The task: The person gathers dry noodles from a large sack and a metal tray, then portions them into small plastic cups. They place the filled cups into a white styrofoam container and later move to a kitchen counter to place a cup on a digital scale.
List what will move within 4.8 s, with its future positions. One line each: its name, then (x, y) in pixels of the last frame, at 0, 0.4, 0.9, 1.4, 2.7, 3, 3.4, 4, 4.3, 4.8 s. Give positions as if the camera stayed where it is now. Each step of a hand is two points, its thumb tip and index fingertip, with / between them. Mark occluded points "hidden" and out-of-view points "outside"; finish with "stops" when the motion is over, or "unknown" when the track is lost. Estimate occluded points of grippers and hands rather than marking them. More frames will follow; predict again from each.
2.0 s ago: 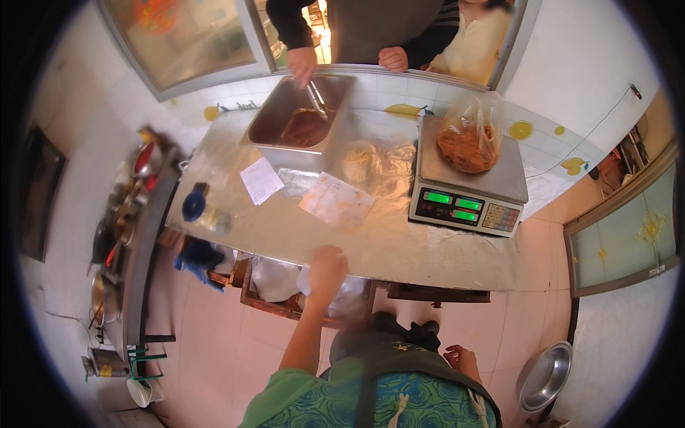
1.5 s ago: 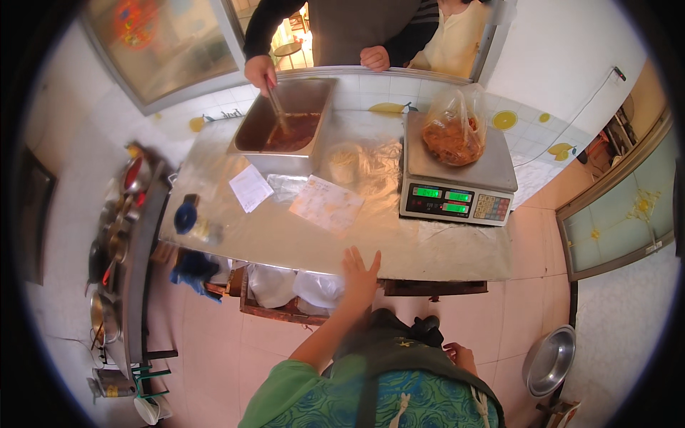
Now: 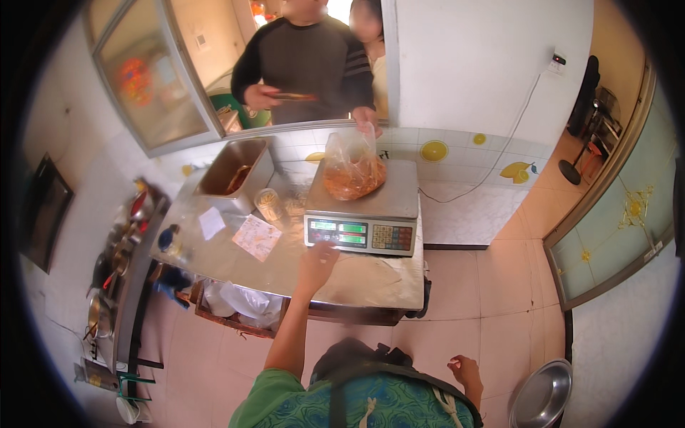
left hand: (339, 250)/(334, 243) (341, 171)/(333, 177) (335, 177)/(335, 179) (322, 196)/(320, 193) (291, 269)/(290, 270) (290, 266)/(289, 266) (323, 374)/(319, 371) outside outside outside
right hand: (448, 365)/(453, 361) (423, 365)/(426, 362) (410, 369)/(415, 367) (409, 364)/(413, 361) (379, 365)/(384, 364) (380, 362)/(384, 360) (394, 355)/(396, 351) (325, 380)/(324, 376) (277, 391)/(276, 389) (230, 392)/(230, 392)

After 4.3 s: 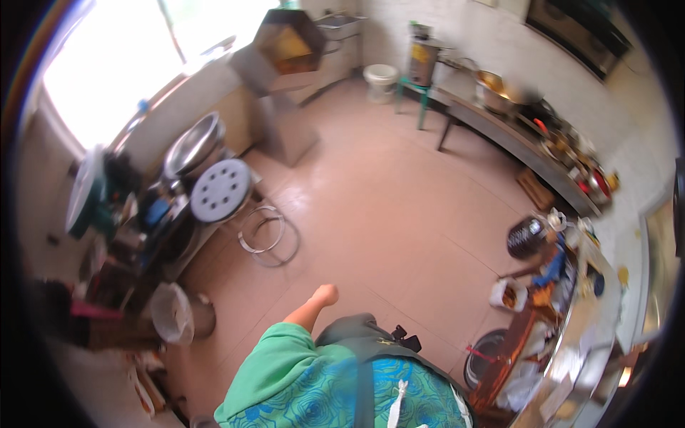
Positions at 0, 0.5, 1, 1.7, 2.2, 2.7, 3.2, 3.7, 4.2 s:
left hand: (337, 294)/(334, 296) (312, 328)/(312, 330) (354, 348)/(362, 352) (316, 328)/(315, 329) (344, 309)/(343, 307) (364, 380)/(362, 378) outside outside outside
right hand: (425, 362)/(426, 359) (432, 285)/(431, 283) (431, 268)/(428, 266) (422, 384)/(419, 388) (377, 416)/(374, 415) outside outside outside outside

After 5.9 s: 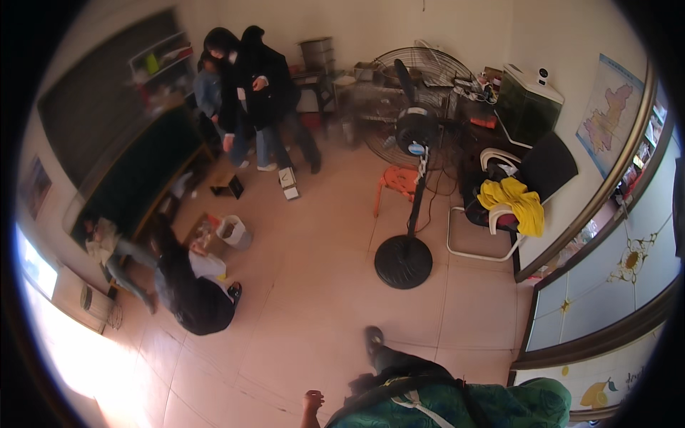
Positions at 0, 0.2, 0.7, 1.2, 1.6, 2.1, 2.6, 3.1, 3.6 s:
left hand: (320, 392)/(320, 392) (310, 362)/(312, 363) (295, 295)/(297, 299) (285, 222)/(284, 228) (302, 175)/(302, 179) (320, 158)/(320, 162) (340, 114)/(340, 117) (348, 127)/(346, 130) (372, 105)/(371, 109)
right hand: (484, 378)/(489, 380) (448, 355)/(451, 358) (319, 200)/(320, 202) (368, 225)/(370, 227) (372, 192)/(374, 196) (375, 145)/(376, 149) (420, 114)/(427, 111) (436, 94)/(437, 93) (438, 95)/(440, 94)

